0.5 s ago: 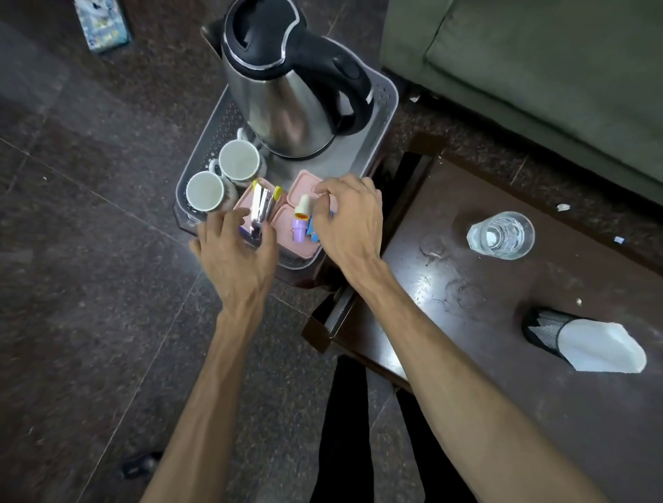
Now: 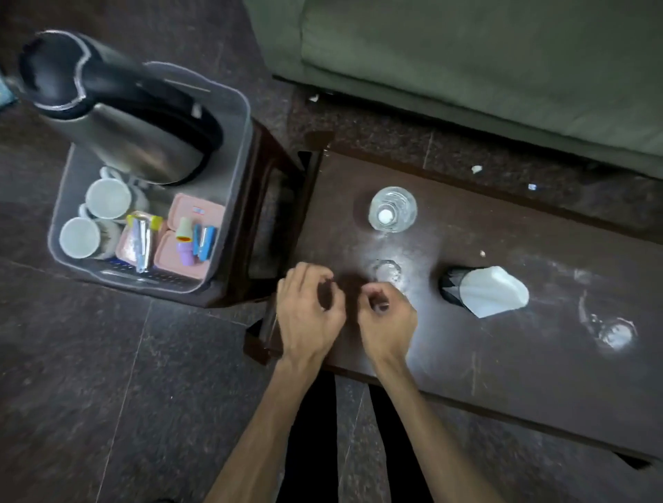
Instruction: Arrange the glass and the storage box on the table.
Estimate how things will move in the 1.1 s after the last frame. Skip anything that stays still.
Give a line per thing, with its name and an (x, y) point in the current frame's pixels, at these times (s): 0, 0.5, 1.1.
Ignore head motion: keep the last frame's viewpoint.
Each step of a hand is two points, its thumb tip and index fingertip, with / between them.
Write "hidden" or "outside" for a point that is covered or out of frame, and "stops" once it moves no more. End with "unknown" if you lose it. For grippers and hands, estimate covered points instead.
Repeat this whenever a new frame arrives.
clear drinking glass: (392, 209) (393, 210) (405, 257)
black holder with white tissues: (482, 289) (486, 291) (480, 261)
left hand: (332, 288)/(330, 278) (415, 234)/(374, 192) (421, 277)/(396, 246)
right hand: (363, 298)/(361, 291) (452, 294)/(506, 284) (455, 269)/(496, 250)

